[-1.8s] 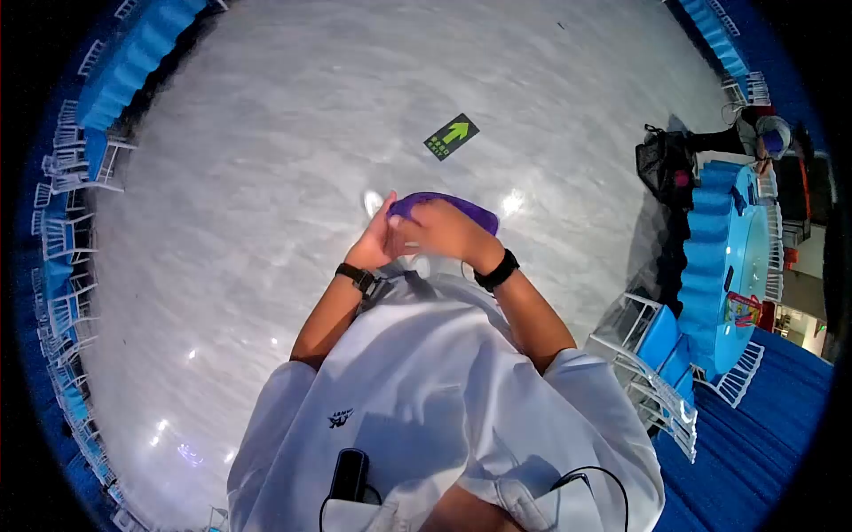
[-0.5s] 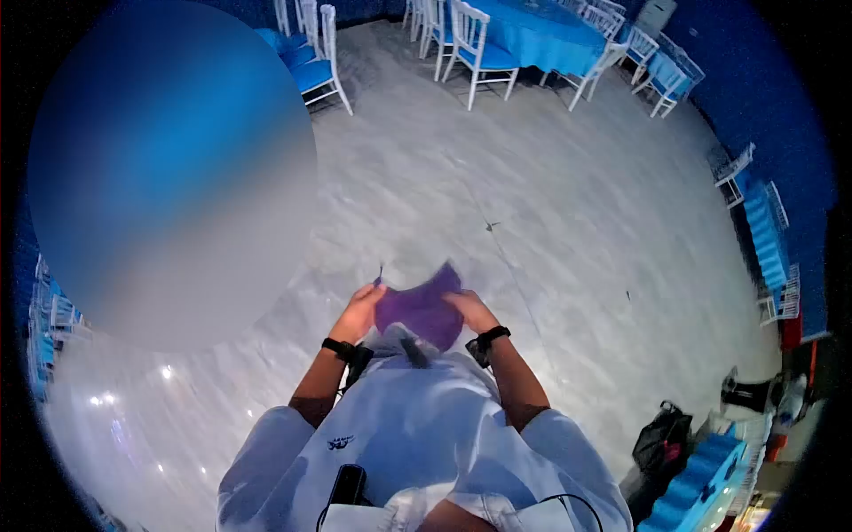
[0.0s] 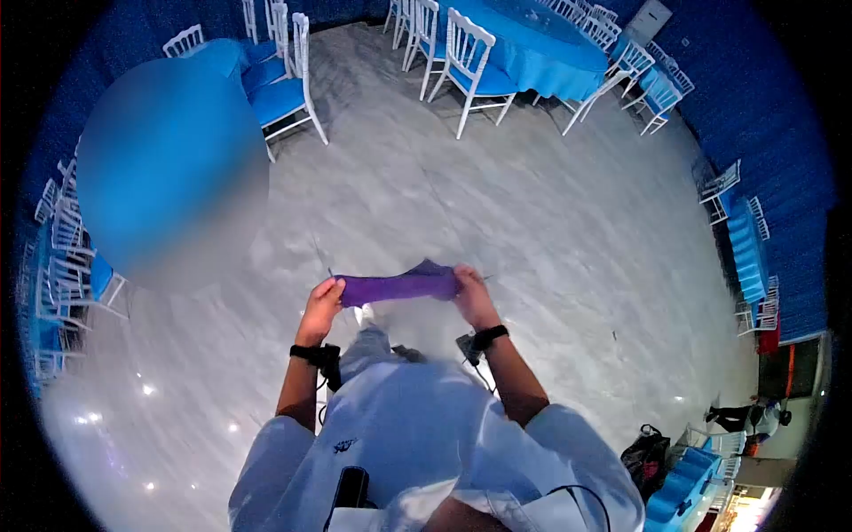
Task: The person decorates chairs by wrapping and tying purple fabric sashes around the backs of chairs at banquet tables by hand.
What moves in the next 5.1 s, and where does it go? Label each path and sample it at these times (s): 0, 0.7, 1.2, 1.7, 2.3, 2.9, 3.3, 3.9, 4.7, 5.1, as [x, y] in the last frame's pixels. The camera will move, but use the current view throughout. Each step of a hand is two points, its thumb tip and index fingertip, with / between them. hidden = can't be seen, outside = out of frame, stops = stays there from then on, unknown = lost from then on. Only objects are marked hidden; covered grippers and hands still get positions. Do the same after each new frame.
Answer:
purple cloth: [398, 286] [428, 108] [420, 61] [464, 30] [483, 42] [471, 30] [457, 22] [478, 37] [469, 31] [460, 24]
left hand: [341, 282]/[348, 285] [390, 99]/[383, 106] [390, 57]/[391, 58] [451, 12]/[449, 19] [482, 37]/[480, 39] [466, 26]/[467, 28] [457, 22]/[456, 24] [477, 37]/[475, 39] [459, 26]/[466, 27] [451, 20]/[459, 20]
right hand: [456, 276]/[453, 270] [472, 118]/[473, 117] [457, 62]/[457, 63] [494, 42]/[496, 43] [495, 42]/[493, 51] [478, 30]/[477, 37] [461, 17]/[462, 23] [486, 33]/[485, 38] [476, 34]/[475, 37] [463, 27]/[464, 30]

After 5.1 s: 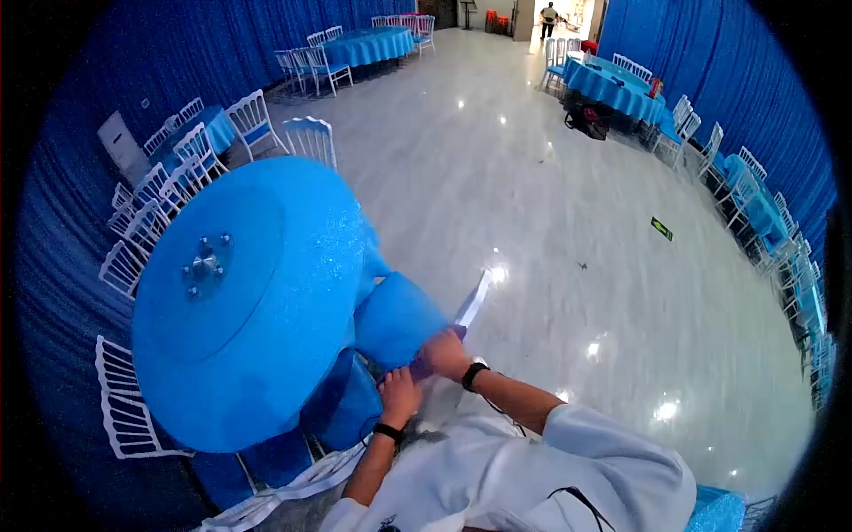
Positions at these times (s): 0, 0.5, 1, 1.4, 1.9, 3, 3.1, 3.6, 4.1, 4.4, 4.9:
purple cloth: [419, 366] [446, 343] [456, 327] [424, 365] [425, 360] [417, 375] [409, 380] [461, 326] [464, 318] [446, 345] [410, 373]
left hand: [416, 387]/[405, 374] [449, 358]/[442, 353] [463, 344]/[449, 330] [430, 377]/[414, 369] [433, 369]/[423, 368] [423, 388]/[395, 374] [422, 398]/[390, 386] [475, 336]/[449, 322] [462, 331]/[445, 327] [448, 354]/[430, 349] [422, 403]/[403, 388]
right hand: [425, 358]/[431, 355] [440, 335]/[450, 336] [455, 311]/[462, 313] [432, 352]/[439, 350] [421, 354]/[434, 354] [420, 367]/[425, 363] [410, 368]/[416, 365] [464, 324]/[463, 315] [475, 303]/[471, 295] [451, 334]/[452, 324] [426, 370]/[427, 359]

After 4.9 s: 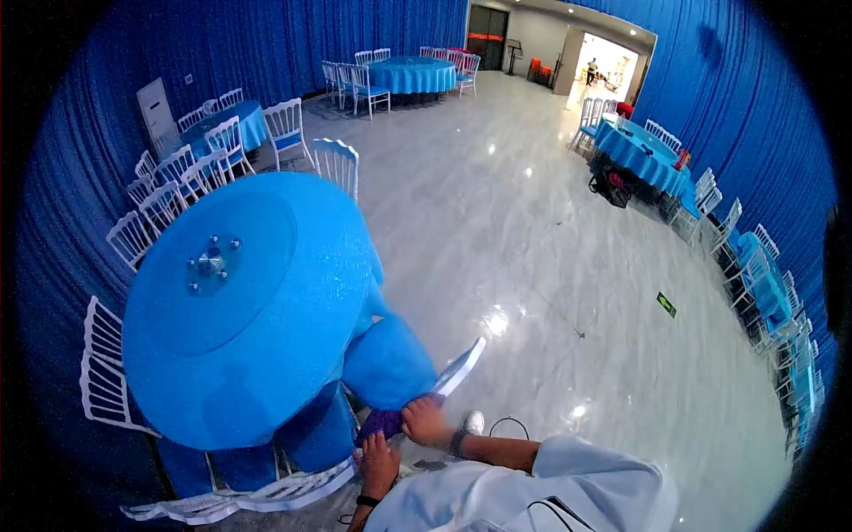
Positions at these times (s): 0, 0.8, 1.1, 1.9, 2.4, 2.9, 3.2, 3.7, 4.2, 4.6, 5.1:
purple cloth: [387, 422] [446, 382] [430, 397] [399, 420] [455, 374] [431, 394] [406, 414] [380, 453] [349, 502] [331, 510] [331, 493]
left hand: [393, 451]/[378, 434] [439, 387]/[432, 391] [428, 405]/[419, 404] [393, 425]/[383, 422] [446, 375]/[440, 383] [436, 401]/[423, 396] [410, 424]/[393, 417] [371, 480]/[368, 480] [353, 527]/[353, 523] outside/[330, 528] [330, 525]/[333, 526]
right hand: [404, 422]/[407, 412] [453, 373]/[456, 370] [438, 388]/[441, 383] [400, 417]/[406, 413] [460, 364]/[460, 363] [442, 383]/[447, 379] [420, 404]/[425, 397] [378, 429]/[361, 417] [327, 498]/[306, 488] [301, 496]/[285, 479] [307, 451]/[299, 443]

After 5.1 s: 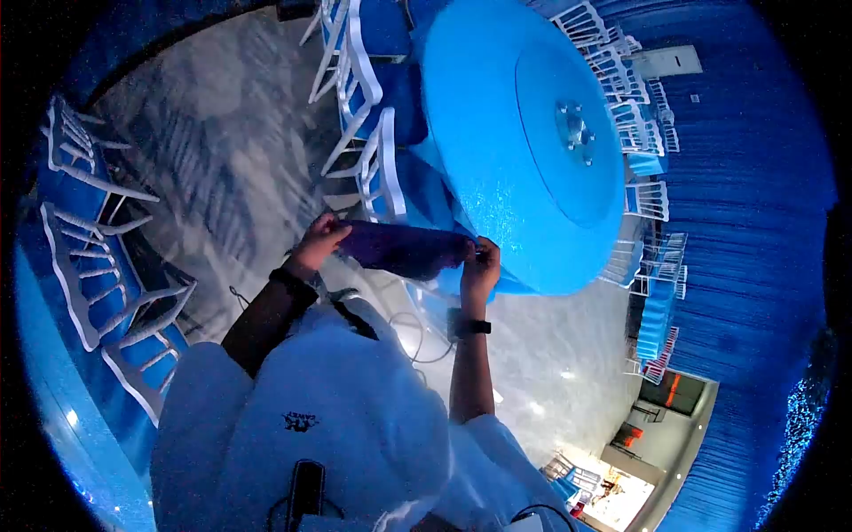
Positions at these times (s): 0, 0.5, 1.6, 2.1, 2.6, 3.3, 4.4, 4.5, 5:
purple cloth: [405, 249] [359, 238] [347, 182] [342, 136] [313, 83] [240, 130] [201, 459] [207, 462] [166, 418]
left hand: [348, 227]/[341, 226] [310, 225]/[308, 224] [326, 185]/[327, 183] [312, 126]/[315, 124] [277, 80]/[285, 78] [210, 145]/[207, 138] [211, 482]/[211, 479] [208, 480]/[209, 478] [172, 435]/[179, 432]
right hand: [468, 242]/[478, 237] [388, 242]/[407, 218] [374, 174]/[400, 153] [374, 134]/[394, 124] [361, 67]/[371, 67] [283, 125]/[274, 123] [181, 447]/[169, 440] [190, 448]/[182, 445] [149, 415]/[145, 403]

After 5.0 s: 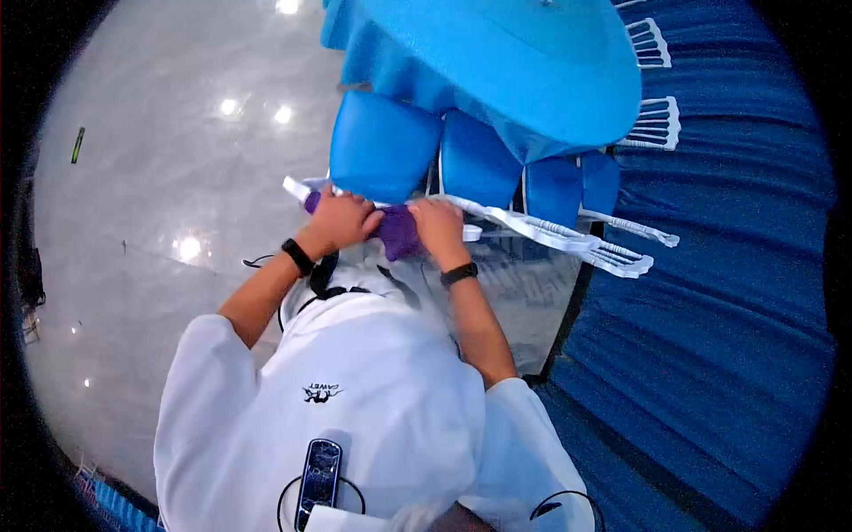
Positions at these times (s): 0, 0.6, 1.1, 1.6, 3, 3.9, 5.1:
purple cloth: [391, 225] [436, 229] [390, 225] [310, 195] [370, 219] [448, 231] [544, 240]
left hand: [378, 218]/[365, 212] [445, 243]/[428, 227] [387, 239]/[371, 212] [301, 205]/[300, 184] [354, 223]/[355, 210] [446, 244]/[444, 220] [529, 248]/[537, 230]
right hand: [412, 208]/[422, 212] [448, 230]/[446, 222] [414, 233]/[421, 218] [320, 214]/[327, 189] [394, 241]/[402, 221] [479, 234]/[472, 224] [561, 257]/[565, 242]

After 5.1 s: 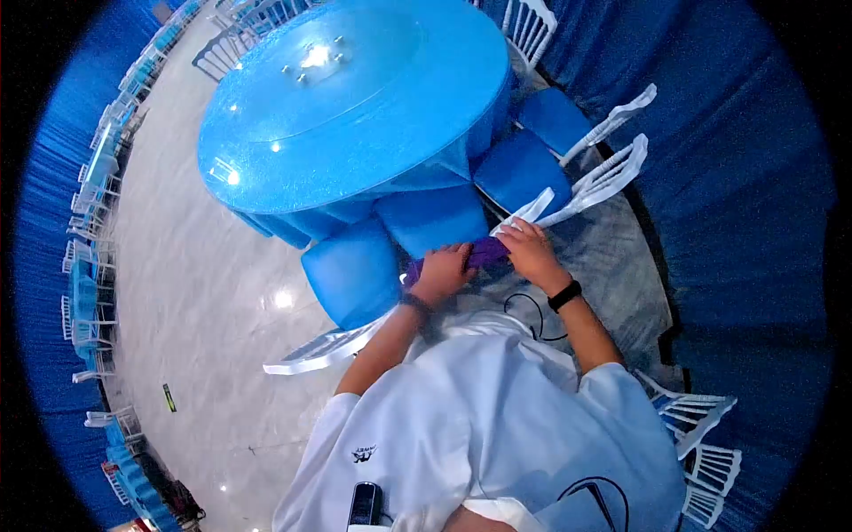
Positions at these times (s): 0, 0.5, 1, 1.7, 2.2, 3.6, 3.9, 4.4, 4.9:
purple cloth: [477, 254] [429, 275] [417, 307] [413, 323] [406, 345] [368, 333] [372, 331] [336, 350] [290, 362]
left hand: [471, 274]/[466, 250] [424, 294]/[417, 270] [423, 325]/[415, 306] [400, 341]/[404, 331] [389, 360]/[387, 344] [374, 342]/[362, 329] [385, 330]/[379, 325] [332, 364]/[324, 358] [277, 356]/[280, 357]
right hand: [508, 253]/[499, 235] [442, 285]/[419, 265] [435, 290]/[417, 279] [440, 337]/[411, 305] [430, 341]/[419, 332] [391, 338]/[370, 322] [404, 324]/[387, 308] [358, 359]/[349, 341] [295, 372]/[292, 358]

